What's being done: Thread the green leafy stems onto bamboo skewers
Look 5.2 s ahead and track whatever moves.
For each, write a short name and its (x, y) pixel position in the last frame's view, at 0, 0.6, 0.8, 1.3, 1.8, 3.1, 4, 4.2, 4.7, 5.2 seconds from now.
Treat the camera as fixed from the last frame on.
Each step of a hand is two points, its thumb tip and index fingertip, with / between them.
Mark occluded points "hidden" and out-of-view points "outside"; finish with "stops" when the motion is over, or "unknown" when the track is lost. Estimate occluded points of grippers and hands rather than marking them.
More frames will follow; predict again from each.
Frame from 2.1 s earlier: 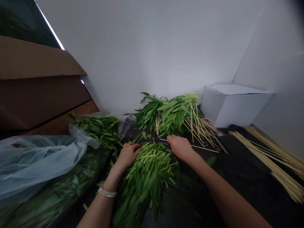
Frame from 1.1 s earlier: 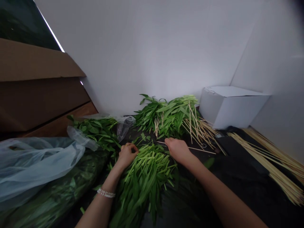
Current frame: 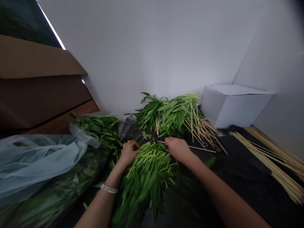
bamboo skewer: (187, 146) (186, 146) (187, 145) (176, 147) (174, 149) (173, 151) (175, 149) (175, 149) (175, 151) (174, 153)
green leafy stem: (134, 155) (132, 139) (130, 137) (140, 140) (142, 141) (145, 146) (143, 140) stops
left hand: (140, 149)/(139, 149) (133, 137)/(132, 136) (130, 136)/(127, 135) (140, 140)/(140, 135) (144, 142)/(144, 138) (147, 144)/(147, 141) (142, 141)/(143, 137) (142, 141)/(142, 137) (144, 142)/(144, 139) (144, 143)/(145, 140)
right hand: (169, 144)/(167, 143) (169, 143)/(167, 143) (168, 140)/(167, 141) (163, 144)/(158, 139) (162, 146)/(155, 140) (161, 147)/(154, 141) (162, 146)/(156, 140) (162, 145)/(156, 139) (161, 147)/(156, 141) (161, 148)/(155, 143)

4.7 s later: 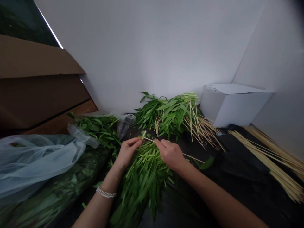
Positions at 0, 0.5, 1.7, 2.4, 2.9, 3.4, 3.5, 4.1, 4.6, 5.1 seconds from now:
bamboo skewer: (174, 151) (173, 152) (176, 143) (176, 141) (178, 142) (178, 142) (178, 142) (167, 149) (168, 150) (169, 152)
green leafy stem: (143, 139) (143, 140) (178, 118) (177, 125) (152, 141) (152, 141) (152, 141) (145, 151) stops
left hand: (143, 141)/(143, 138) (143, 143)/(143, 140) (139, 139)/(141, 141) (144, 144)/(146, 144) (141, 147)/(143, 146) (138, 142)/(138, 140) (136, 139)/(135, 136) (136, 138)/(137, 136) (139, 141)/(139, 139) (140, 143)/(139, 140)
right hand: (160, 146)/(155, 140) (160, 148)/(154, 142) (168, 136)/(165, 135) (167, 135)/(165, 134) (166, 135)/(165, 134) (166, 136)/(165, 135) (166, 136)/(164, 135) (159, 148)/(153, 143) stops

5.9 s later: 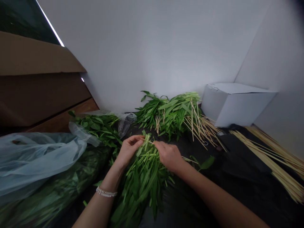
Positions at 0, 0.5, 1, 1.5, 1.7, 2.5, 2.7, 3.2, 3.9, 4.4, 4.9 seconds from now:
bamboo skewer: (171, 152) (178, 136) (178, 136) (178, 137) (175, 139) (168, 150) (168, 151) (169, 151) (169, 152) (176, 139) (176, 138)
green leafy stem: (146, 149) (161, 137) (160, 136) (161, 136) (159, 139) (146, 150) (146, 150) (146, 150) (146, 151) (160, 136) (160, 136)
green leafy stem: (142, 148) (177, 124) (163, 138) (156, 139) (155, 140) (143, 150) (143, 150) (143, 150) (144, 150) (157, 136) (157, 135)
green leafy stem: hidden hidden (137, 151) (132, 137) (131, 136) (139, 142) (139, 143) (140, 143) (142, 146) (155, 134) (155, 133)
left hand: (143, 141)/(143, 139) (144, 145)/(143, 148) (141, 147)/(143, 145) (133, 135)/(133, 134) (132, 134)/(132, 132) (140, 139)/(140, 137) (141, 140)/(141, 138) (140, 139)/(140, 137) (143, 142)/(143, 141) (137, 137)/(137, 140) (135, 167)/(130, 168)
right hand: (160, 148)/(154, 143) (174, 131)/(170, 130) (174, 130)/(170, 129) (172, 132)/(168, 130) (168, 136)/(164, 133) (159, 147)/(154, 145) (159, 148)/(154, 145) (159, 147)/(154, 145) (159, 149)/(153, 146) (171, 135)/(166, 133) (171, 133)/(167, 132)

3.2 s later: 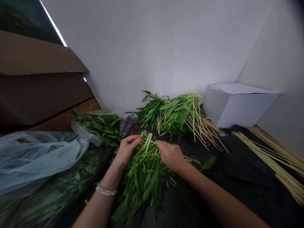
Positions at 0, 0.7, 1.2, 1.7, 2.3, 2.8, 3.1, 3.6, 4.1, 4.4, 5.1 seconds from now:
bamboo skewer: (170, 151) (170, 152) (178, 139) (178, 138) (174, 143) (169, 149) (169, 151) (169, 151) (169, 152) (170, 152) (166, 150)
green leafy stem: (148, 150) (148, 151) (162, 136) (161, 136) (156, 139) (147, 151) (147, 152) (147, 151) (147, 152) (147, 152) (142, 148)
green leafy stem: (145, 149) (145, 150) (159, 136) (158, 135) (153, 139) (145, 150) (145, 150) (145, 150) (145, 151) (145, 151) (139, 146)
green leafy stem: (141, 142) (143, 146) (156, 134) (157, 133) (151, 138) (143, 148) (143, 149) (143, 149) (143, 150) (143, 150) (137, 144)
green leafy stem: hidden hidden hidden (134, 167) (135, 142) (140, 141) (139, 144) (139, 144) (140, 146) (141, 146) (136, 141)
left hand: (142, 139)/(142, 137) (145, 142)/(144, 141) (139, 137)/(139, 140) (136, 167)/(132, 167) (137, 138)/(137, 137) (141, 140)/(141, 137) (141, 140)/(141, 138) (142, 141)/(142, 138) (143, 142)/(142, 139) (144, 143)/(142, 141) (144, 141)/(145, 140)
right hand: (161, 147)/(155, 145) (160, 149)/(155, 146) (172, 135)/(168, 133) (173, 134)/(169, 133) (167, 139)/(163, 137) (160, 148)/(156, 147) (160, 149)/(156, 148) (160, 149)/(156, 148) (160, 150)/(156, 149) (160, 151)/(156, 149) (158, 149)/(155, 146)

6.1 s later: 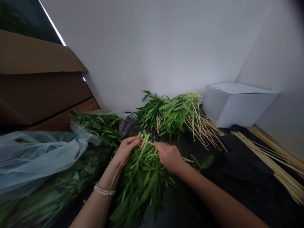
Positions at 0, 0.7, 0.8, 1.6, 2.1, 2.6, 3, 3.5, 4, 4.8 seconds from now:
bamboo skewer: (166, 150) (167, 151) (167, 149) (173, 141) (168, 145) (166, 148) (166, 148) (167, 150) (167, 150) (159, 144)
green leafy stem: (144, 149) (145, 150) (146, 148) (157, 136) (151, 142) (146, 150) (146, 150) (146, 150) (147, 150) (138, 144)
green leafy stem: (141, 148) (142, 150) (143, 147) (154, 135) (148, 141) (143, 149) (144, 148) (143, 148) (144, 149) (136, 143)
green leafy stem: (139, 146) (140, 148) (141, 146) (151, 133) (146, 139) (142, 147) (142, 147) (142, 147) (142, 148) (134, 142)
green leafy stem: (137, 141) (139, 143) (140, 141) (149, 131) (144, 136) (140, 144) (140, 143) (140, 144) (141, 144) (133, 138)
green leafy stem: hidden hidden hidden (141, 154) (132, 137) (137, 139) (138, 140) (139, 140) (139, 141) (132, 136)
left hand: (142, 140)/(143, 141) (143, 140)/(144, 144) (140, 138)/(144, 142) (145, 153)/(143, 154) (134, 135)/(134, 132) (137, 137)/(137, 135) (138, 137)/(137, 135) (140, 138)/(138, 136) (141, 139)/(139, 139) (142, 141)/(141, 140)
right hand: (159, 149)/(155, 147) (160, 149)/(156, 149) (161, 146)/(157, 146) (168, 137)/(165, 136) (164, 142)/(160, 142) (159, 147)/(157, 148) (159, 147)/(158, 148) (158, 148)/(157, 149) (159, 149)/(156, 149) (160, 146)/(156, 145)

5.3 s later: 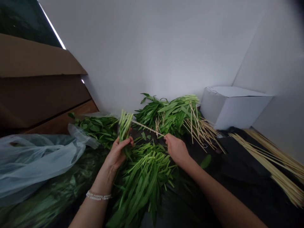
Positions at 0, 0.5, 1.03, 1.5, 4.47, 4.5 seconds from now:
bamboo skewer: (152, 130) (186, 119) stops
green leafy stem: (127, 130) (179, 110) stops
green leafy stem: (125, 129) (178, 108) stops
green leafy stem: (123, 128) (176, 107) hidden hidden hidden hidden
green leafy stem: (122, 125) (175, 106) hidden hidden hidden hidden
green leafy stem: (120, 124) (174, 104) hidden hidden hidden hidden
left hand: (131, 139)/(130, 133) (130, 137)/(136, 132) (133, 138)/(138, 135) (142, 150)/(143, 149) (142, 151)/(142, 151) (142, 151)/(142, 152)
right hand: (167, 139)/(165, 141) (185, 125)/(184, 126) (190, 126)/(191, 121) (180, 132)/(178, 133) (269, 146)/(274, 155) unknown

